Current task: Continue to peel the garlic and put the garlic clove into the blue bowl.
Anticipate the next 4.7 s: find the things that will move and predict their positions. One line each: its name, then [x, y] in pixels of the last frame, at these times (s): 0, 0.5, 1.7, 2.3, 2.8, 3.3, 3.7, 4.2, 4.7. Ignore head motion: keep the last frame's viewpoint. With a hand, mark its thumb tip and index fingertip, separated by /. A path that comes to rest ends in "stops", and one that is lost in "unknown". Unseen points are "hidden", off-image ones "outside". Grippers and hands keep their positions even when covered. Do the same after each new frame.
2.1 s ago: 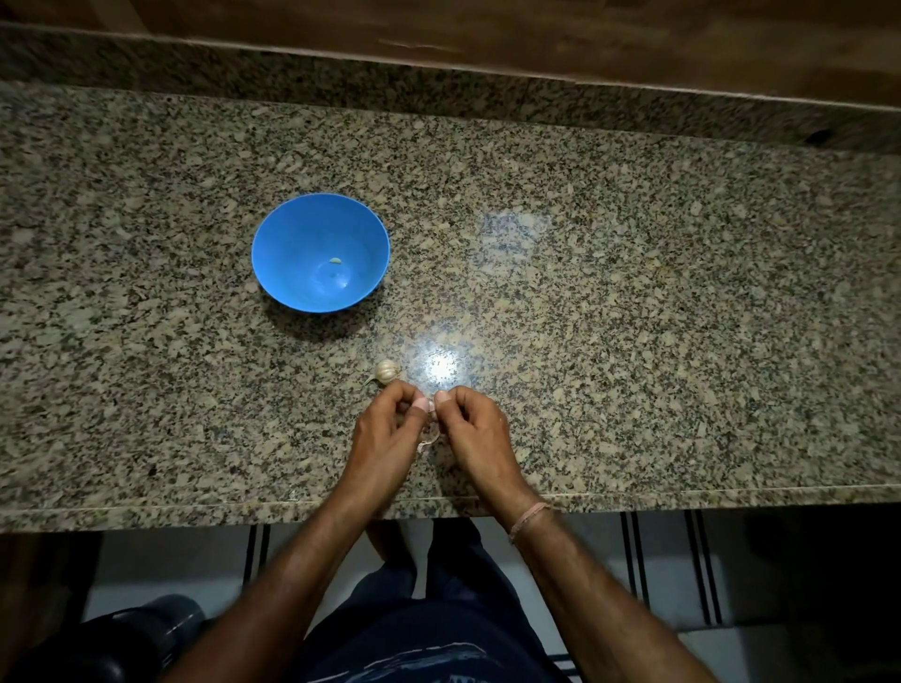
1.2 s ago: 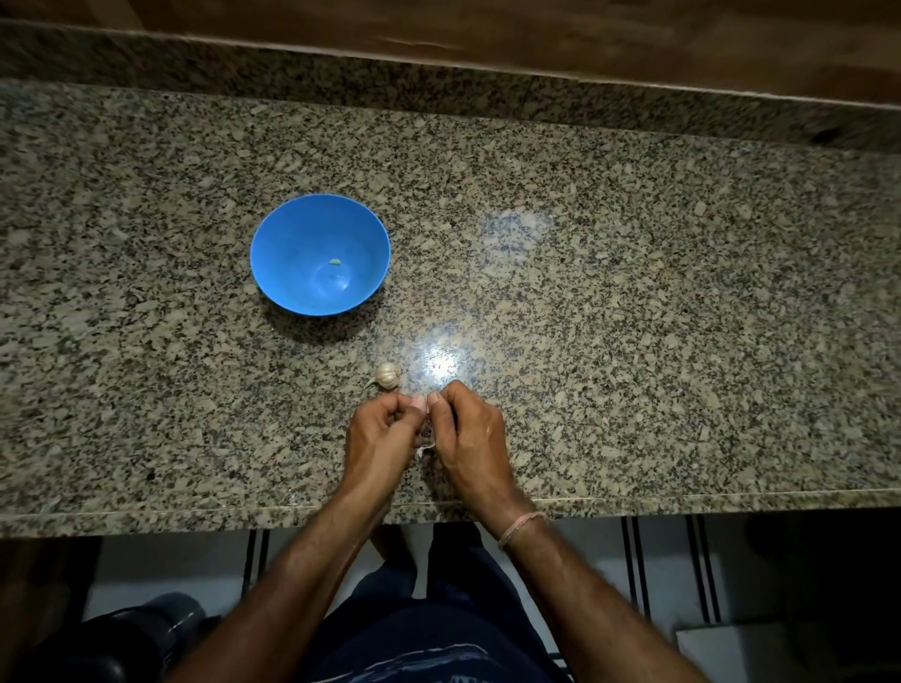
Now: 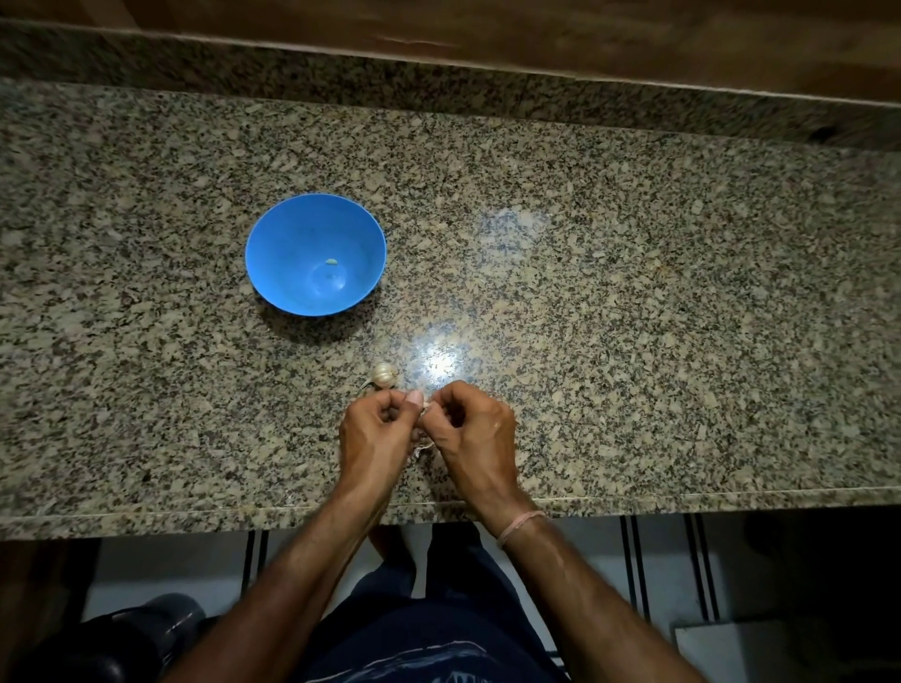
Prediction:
left hand: [415, 390]/[419, 413] [418, 377]/[425, 396] [427, 396]/[428, 405] [431, 398]/[433, 399] [430, 398]/[430, 401] [425, 398]/[424, 409] [422, 398]/[428, 406] [418, 398]/[416, 402] [419, 393]/[421, 398]
right hand: [432, 401]/[434, 416] [429, 394]/[431, 391] [443, 393]/[440, 419] [446, 390]/[438, 411] [445, 392]/[437, 413] [434, 404]/[435, 401] [434, 401]/[429, 393] [440, 403]/[441, 394] [436, 402]/[432, 391]

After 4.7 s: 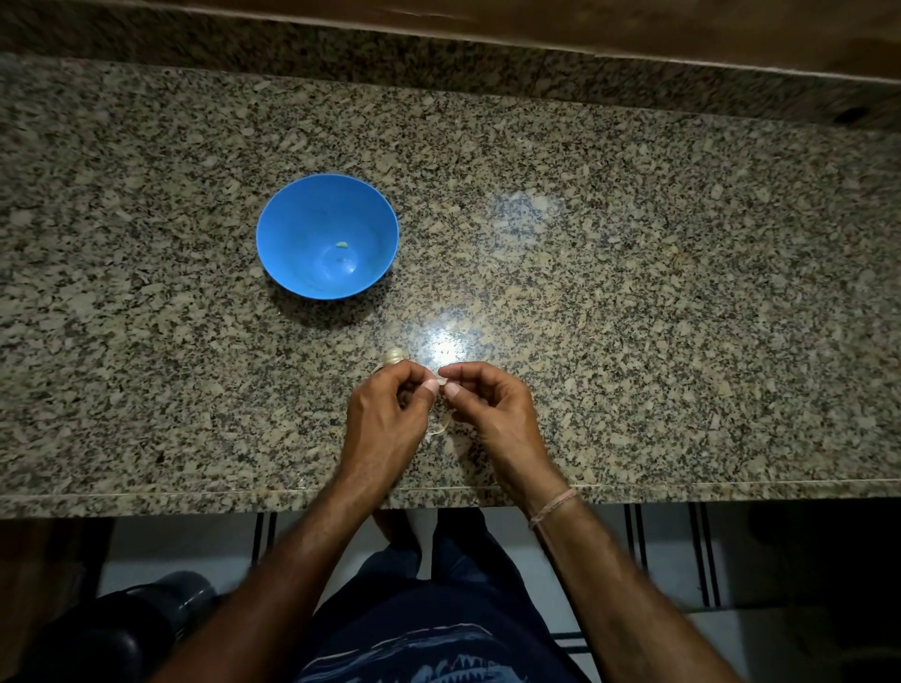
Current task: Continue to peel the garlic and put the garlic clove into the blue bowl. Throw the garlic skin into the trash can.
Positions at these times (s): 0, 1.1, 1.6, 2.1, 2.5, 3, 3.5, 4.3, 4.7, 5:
papery garlic skins: [436, 430] [436, 430] [436, 430] [419, 431] [404, 433] hidden hidden hidden hidden hidden
left hand: [431, 379]/[434, 384] [437, 374]/[441, 386] [407, 378]/[407, 373] [371, 420]/[368, 408] [383, 400]/[413, 413] [348, 416]/[372, 433] [342, 433]/[370, 448] [165, 645]/[211, 650] outside outside
right hand: [449, 389]/[445, 377] [451, 386]/[451, 381] [440, 388]/[436, 375] [425, 426]/[428, 420] [409, 422]/[394, 427] [457, 414]/[447, 417] [422, 437]/[412, 401] [246, 576]/[249, 599] outside outside

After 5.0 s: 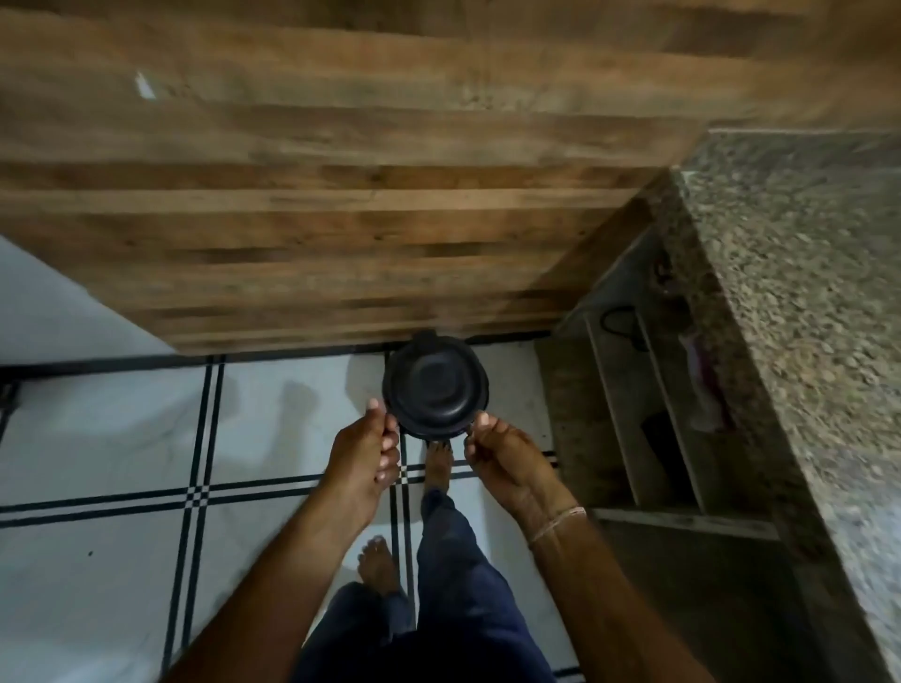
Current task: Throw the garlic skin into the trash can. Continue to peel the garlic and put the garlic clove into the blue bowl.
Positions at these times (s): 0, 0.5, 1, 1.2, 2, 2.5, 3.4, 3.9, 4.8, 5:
left hand: [375, 398]/[396, 430] [391, 390]/[405, 400] [430, 381]/[430, 392] [438, 380]/[444, 391] [611, 470]/[605, 427] outside outside outside outside outside
right hand: [473, 425]/[472, 422] [442, 392]/[440, 387] unknown

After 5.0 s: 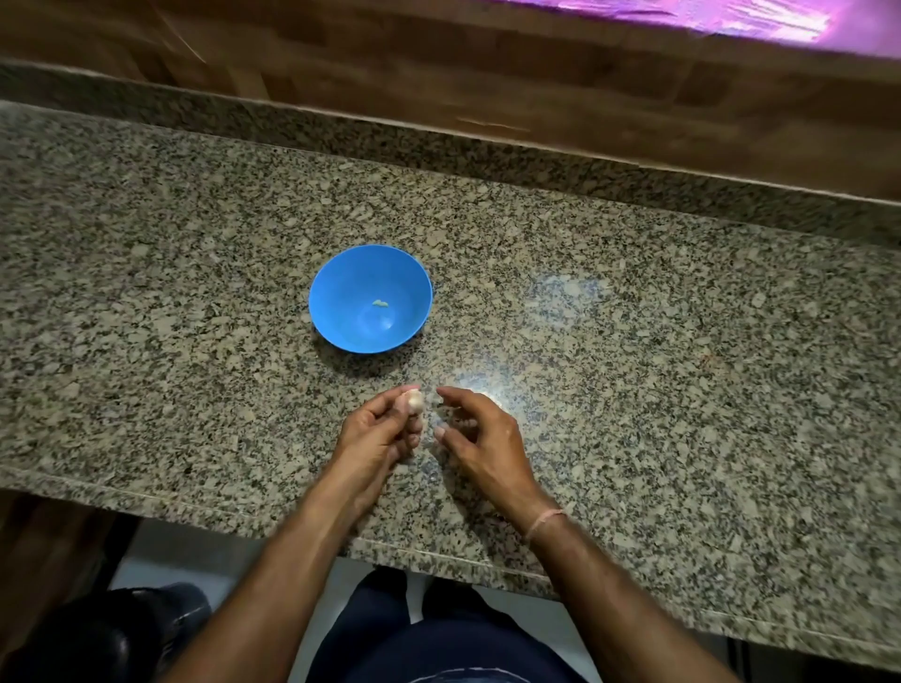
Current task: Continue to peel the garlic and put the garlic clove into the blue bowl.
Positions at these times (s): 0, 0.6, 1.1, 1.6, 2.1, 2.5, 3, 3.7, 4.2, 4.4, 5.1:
garlic bulb: [412, 401] [427, 404] [429, 416] [433, 432] [426, 431] [423, 431] [410, 418] stops
pale garlic clove: hidden hidden hidden hidden hidden [439, 425] [460, 457] [443, 462] [431, 465] stops
left hand: [411, 403]/[418, 389] [421, 409]/[432, 384] [432, 424]/[436, 401] [438, 437]/[438, 418] [429, 432]/[426, 414] [428, 432]/[423, 417] [411, 438]/[392, 396] [410, 467]/[395, 452] [409, 469]/[395, 455] [415, 459]/[412, 454] [425, 455]/[424, 476]
right hand: [437, 428]/[438, 388] [434, 411]/[439, 398] [432, 422]/[444, 419] [449, 421]/[447, 428] [436, 429]/[441, 427] [448, 420]/[442, 422] [453, 461]/[455, 451] [464, 451]/[449, 464] [448, 460]/[439, 472] [434, 463]/[436, 463] [433, 460]/[436, 487]

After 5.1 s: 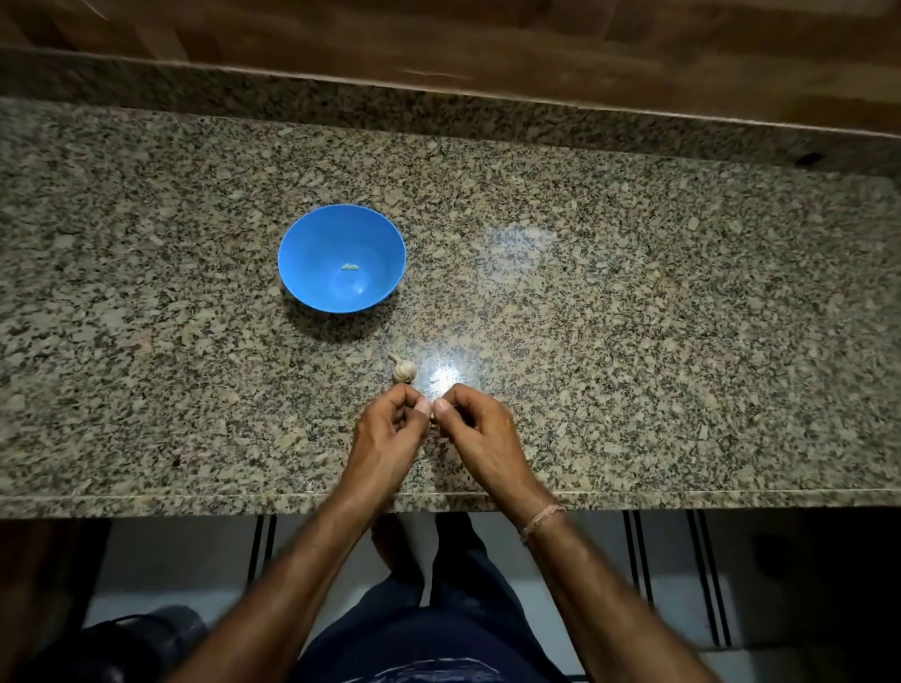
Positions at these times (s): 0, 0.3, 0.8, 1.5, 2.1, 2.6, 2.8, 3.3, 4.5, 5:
left hand: [427, 399]/[430, 418] [431, 399]/[430, 421] [423, 393]/[434, 404] [410, 401]/[407, 405] [418, 412]/[413, 414] [424, 416]/[422, 416] [432, 413]/[437, 414] [435, 408]/[431, 405] [435, 397]/[437, 403] [439, 399]/[440, 402]
right hand: [437, 401]/[443, 426] [439, 411]/[439, 432] [432, 406]/[431, 422] [442, 372]/[445, 360] [440, 425]/[451, 435] [442, 419]/[450, 427] [445, 414]/[439, 412] [442, 409]/[442, 410] [446, 402]/[444, 397] [444, 404]/[447, 397]

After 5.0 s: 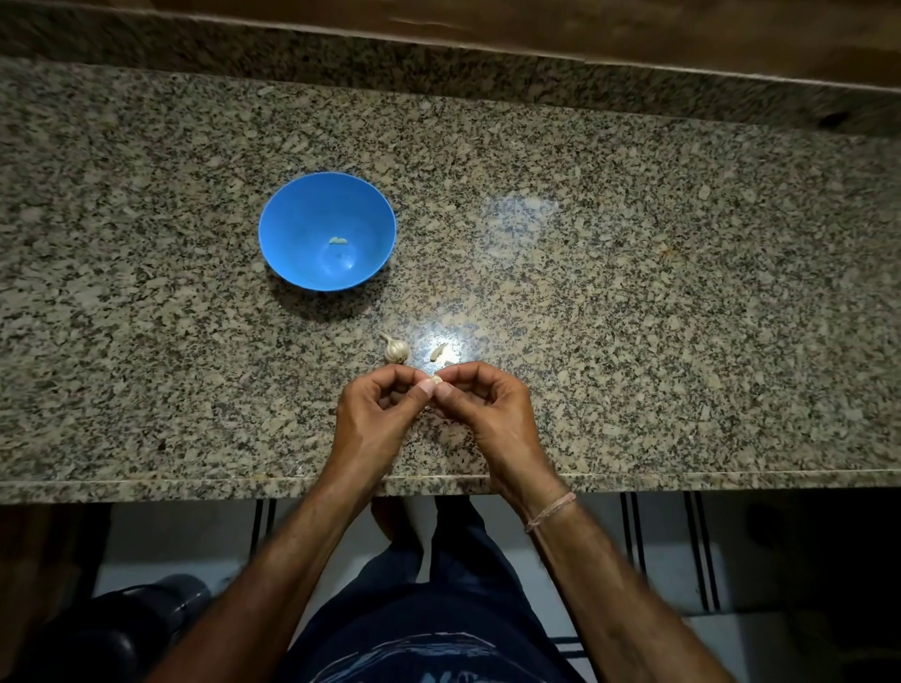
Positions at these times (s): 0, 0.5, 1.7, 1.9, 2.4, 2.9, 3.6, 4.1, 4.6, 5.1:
pale garlic clove: [435, 380] [445, 380] [444, 383] [445, 384] [442, 387] [448, 401] stops
left hand: [431, 383]/[432, 385] [436, 390]/[440, 399] [438, 373]/[442, 380] [436, 376]/[441, 384] [435, 374]/[438, 389] [418, 368]/[426, 377] [439, 383]/[442, 390] [441, 397]/[442, 399] [431, 395]/[431, 395] [434, 401]/[436, 399]
right hand: [436, 388]/[440, 380] [453, 383]/[451, 371] [449, 391]/[452, 381] [453, 388]/[451, 376] [447, 391]/[447, 382] [453, 402]/[450, 388] [453, 394]/[455, 393] [453, 399]/[456, 405] stops

